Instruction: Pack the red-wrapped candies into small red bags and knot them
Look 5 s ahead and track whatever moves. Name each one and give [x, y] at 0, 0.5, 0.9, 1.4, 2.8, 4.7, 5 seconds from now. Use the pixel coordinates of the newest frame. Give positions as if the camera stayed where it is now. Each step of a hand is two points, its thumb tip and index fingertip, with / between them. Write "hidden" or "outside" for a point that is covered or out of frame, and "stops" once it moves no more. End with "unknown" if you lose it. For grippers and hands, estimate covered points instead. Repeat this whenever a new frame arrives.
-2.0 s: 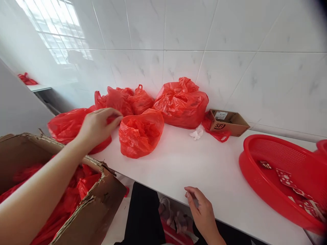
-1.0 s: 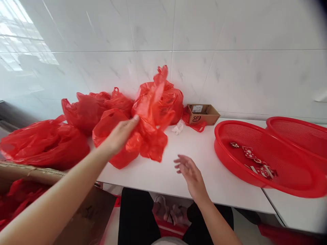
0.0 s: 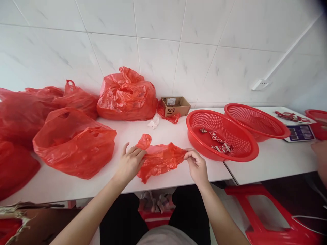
small red plastic bag: [159, 159] [157, 186] [153, 155] [143, 156] [157, 153] [150, 168] [154, 167]
left hand: [145, 155]/[146, 156] [143, 167]/[146, 170] [140, 166]/[138, 153] [143, 163]/[140, 161] [136, 158]/[134, 157] [130, 182]/[122, 171] unknown
right hand: [188, 155]/[186, 159] [165, 171]/[165, 172] [177, 160]/[170, 143] [165, 171]/[159, 159] unknown

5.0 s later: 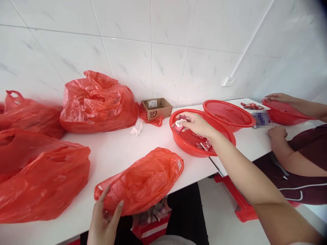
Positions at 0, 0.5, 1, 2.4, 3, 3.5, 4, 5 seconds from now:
small red plastic bag: [141, 181] [150, 177] [153, 178] [153, 178] [152, 178] [148, 182] [152, 178] [151, 178]
red-wrapped candy: [180, 125] [157, 167] stops
red candy packet with white dots: hidden hidden hidden hidden [172, 138] [150, 174] stops
right hand: [177, 125]/[173, 124] [177, 133]/[171, 129] [180, 141]/[182, 141] unknown

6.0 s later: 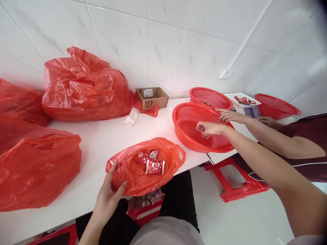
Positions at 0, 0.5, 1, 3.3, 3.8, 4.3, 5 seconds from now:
small red plastic bag: [146, 167] [140, 169] [139, 170] [138, 168] [123, 176] [126, 161] [127, 159]
handful of red-wrapped candies: [202, 130] [143, 152] [149, 159] hidden hidden hidden hidden
left hand: [125, 178]/[116, 161] [120, 177]/[109, 160] [117, 182]/[106, 162] [72, 192]/[90, 171] [108, 135]/[119, 121] unknown
right hand: [201, 132]/[201, 126] [146, 162]/[140, 153] [149, 170]/[139, 151] [158, 104]/[162, 99] [126, 117]/[127, 114] [122, 120]/[118, 119] [123, 141]/[116, 119]

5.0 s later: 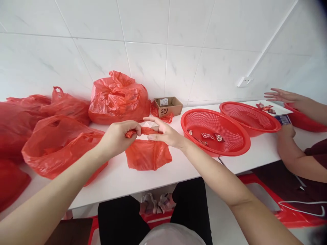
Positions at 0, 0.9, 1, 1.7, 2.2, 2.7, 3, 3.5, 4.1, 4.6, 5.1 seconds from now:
small red plastic bag: [148, 152] [156, 152] [154, 154] [157, 164] [155, 160] [154, 164] [158, 165] [157, 167] [153, 161] [156, 163] [157, 169]
left hand: [134, 134]/[139, 136] [141, 158]/[144, 161] [141, 154]/[145, 158] [144, 160]/[143, 166] [141, 158]/[140, 167] [134, 180]/[138, 186] [146, 156]/[156, 163] [160, 154]/[157, 164] [154, 159]/[151, 161] [149, 157]/[149, 155] [150, 156]/[153, 154]
right hand: [146, 137]/[142, 121] [158, 129]/[156, 131] [156, 135]/[154, 135] [165, 152]/[163, 153] [170, 146]/[169, 150] [170, 139]/[169, 146] [169, 139]/[166, 149] [151, 144]/[152, 145] [158, 158]/[154, 151] [154, 162]/[152, 162] [155, 156]/[154, 158]

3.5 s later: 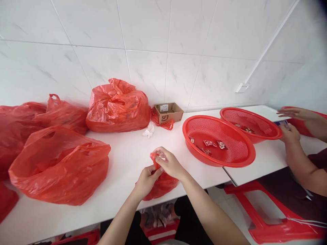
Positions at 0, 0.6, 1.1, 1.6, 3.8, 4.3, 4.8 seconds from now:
open red plastic bag holding spare bags: [60, 166] [60, 166] [60, 166] [60, 166] [60, 166] [65, 169] [72, 165]
small red plastic bag: [160, 182] [156, 174] [159, 176] [161, 184] hidden hidden hidden
left hand: [164, 167]/[160, 177] [158, 173]/[154, 174] [151, 169]/[151, 167] [153, 169]/[156, 166] unknown
right hand: [154, 156]/[154, 157] [162, 171]/[157, 163] [157, 176]/[155, 175] [159, 168]/[157, 171] [147, 188]/[145, 191] [150, 189]/[145, 191] [104, 200]/[97, 183]

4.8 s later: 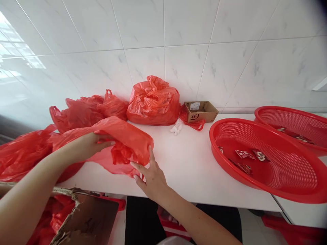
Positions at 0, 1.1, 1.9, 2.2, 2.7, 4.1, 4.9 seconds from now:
open red plastic bag holding spare bags: [117, 144] [114, 145] [122, 144] [121, 146] [115, 137] [111, 134] [111, 134]
small red plastic bag: hidden hidden [157, 111] [162, 124] [170, 143] [177, 163] [171, 170]
right hand: [135, 178]/[131, 164] [138, 153]/[144, 138] [161, 124]/[161, 122] [168, 136]/[169, 129] [175, 154]/[172, 146] [189, 179]/[196, 164] [172, 170]/[166, 170]

